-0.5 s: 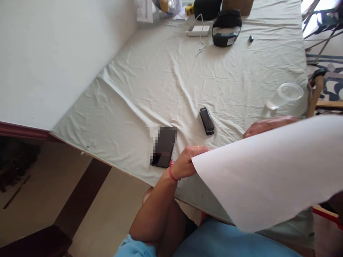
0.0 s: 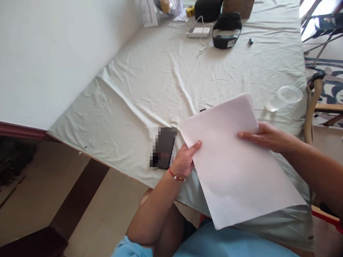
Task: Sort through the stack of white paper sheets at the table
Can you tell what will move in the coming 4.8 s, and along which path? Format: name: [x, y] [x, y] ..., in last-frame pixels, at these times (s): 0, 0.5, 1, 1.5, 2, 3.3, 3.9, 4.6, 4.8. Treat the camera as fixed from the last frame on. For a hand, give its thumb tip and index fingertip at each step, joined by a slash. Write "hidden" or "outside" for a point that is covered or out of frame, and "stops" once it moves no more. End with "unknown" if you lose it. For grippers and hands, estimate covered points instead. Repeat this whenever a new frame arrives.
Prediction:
stack of white paper sheets: [236, 161] [235, 163] [245, 191] [247, 193] [243, 194] [233, 193] stops
left hand: [204, 140]/[204, 137] [206, 147]/[210, 143] [221, 154]/[223, 154] [226, 149]/[230, 153] [225, 150]/[222, 162] [210, 208]/[210, 206] [216, 218]/[212, 224] [220, 221]/[219, 230] [217, 219]/[218, 229]

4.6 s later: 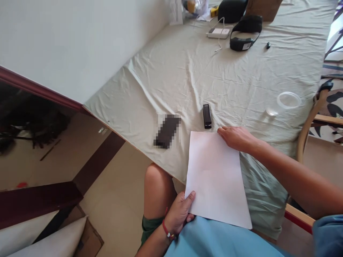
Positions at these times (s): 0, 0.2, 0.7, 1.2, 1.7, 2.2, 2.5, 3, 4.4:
stack of white paper sheets: [216, 176] [217, 177] [220, 178] [230, 181] [231, 172] [235, 169] [234, 166] [224, 172] [212, 168]
left hand: [198, 190]/[197, 202] [196, 189]/[197, 201] [197, 187]/[197, 201] [204, 184]/[207, 195] [205, 179]/[209, 191] [210, 175]/[212, 184] [211, 174]/[213, 183] [202, 181]/[204, 192] [156, 224]/[167, 215]
right hand: [221, 135]/[221, 138] [219, 135]/[218, 137] [224, 127]/[220, 123] [219, 126]/[219, 131] [215, 125]/[217, 129] [201, 107]/[200, 99] [198, 111]/[196, 106] [205, 100]/[204, 97] [286, 104]/[326, 82]

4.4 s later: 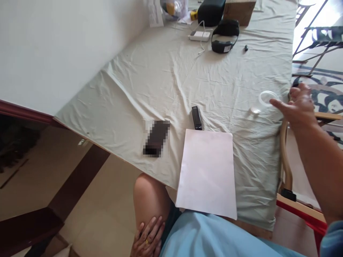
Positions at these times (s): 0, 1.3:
right hand: [267, 102]/[297, 81] [251, 105]/[273, 87]

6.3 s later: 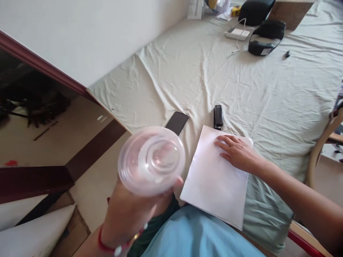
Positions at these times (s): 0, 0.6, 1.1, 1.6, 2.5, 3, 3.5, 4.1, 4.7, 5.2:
stack of white paper sheets: [219, 176] [219, 176] [219, 176] [219, 176] [216, 178] [214, 174] [216, 172] [221, 168] [221, 164] [222, 162]
clear plastic cup: [153, 161] [128, 111] [138, 105] stops
left hand: [178, 166]/[154, 132] [145, 115]/[127, 105] [150, 107]/[135, 100] [144, 120]/[137, 114] [205, 136]/[202, 126] [208, 133]/[201, 145] [209, 132]/[203, 141] [212, 128]/[213, 136] [215, 129]/[211, 130] [205, 125]/[204, 127]
right hand: [222, 152]/[214, 144] [221, 152]/[212, 144] [221, 151]/[214, 144] [222, 148]/[215, 141] [236, 141]/[234, 141] [238, 129]/[236, 133] [223, 118]/[208, 117] [241, 126]/[238, 125] [242, 128]/[244, 128] [245, 126]/[245, 129]

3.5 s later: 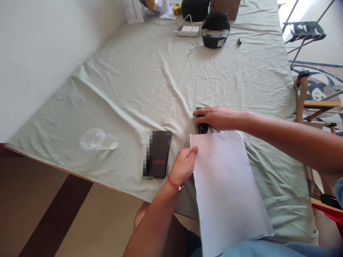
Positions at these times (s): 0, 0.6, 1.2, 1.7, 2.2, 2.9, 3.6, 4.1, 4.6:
stack of white paper sheets: [226, 186] [229, 180] [227, 174] [227, 170] [229, 165] [229, 165] [230, 163] [229, 167] [230, 160]
left hand: [202, 145]/[199, 158] [205, 142]/[207, 148] [208, 142]/[203, 141] [194, 139]/[193, 139] [199, 141]/[184, 131] [199, 139]/[188, 145] [193, 136]/[189, 137] [191, 136]/[184, 133] [194, 138]/[184, 131]
right hand: [209, 122]/[193, 126] [233, 127]/[227, 124] [234, 127]/[234, 125] [235, 123]/[233, 125] [237, 120]/[235, 121] [240, 118]/[237, 118] [239, 119]/[240, 120] [239, 122]/[238, 121] [243, 117]/[243, 117]

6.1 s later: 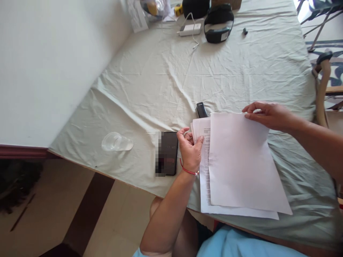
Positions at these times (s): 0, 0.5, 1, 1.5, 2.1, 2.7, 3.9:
left hand: [203, 136]/[188, 130] [210, 135]/[209, 137] [205, 133]/[207, 135] [204, 133]/[204, 132] stops
right hand: [243, 116]/[248, 118] [246, 115]/[254, 116] [248, 119]/[249, 115] [249, 112]/[254, 114] stops

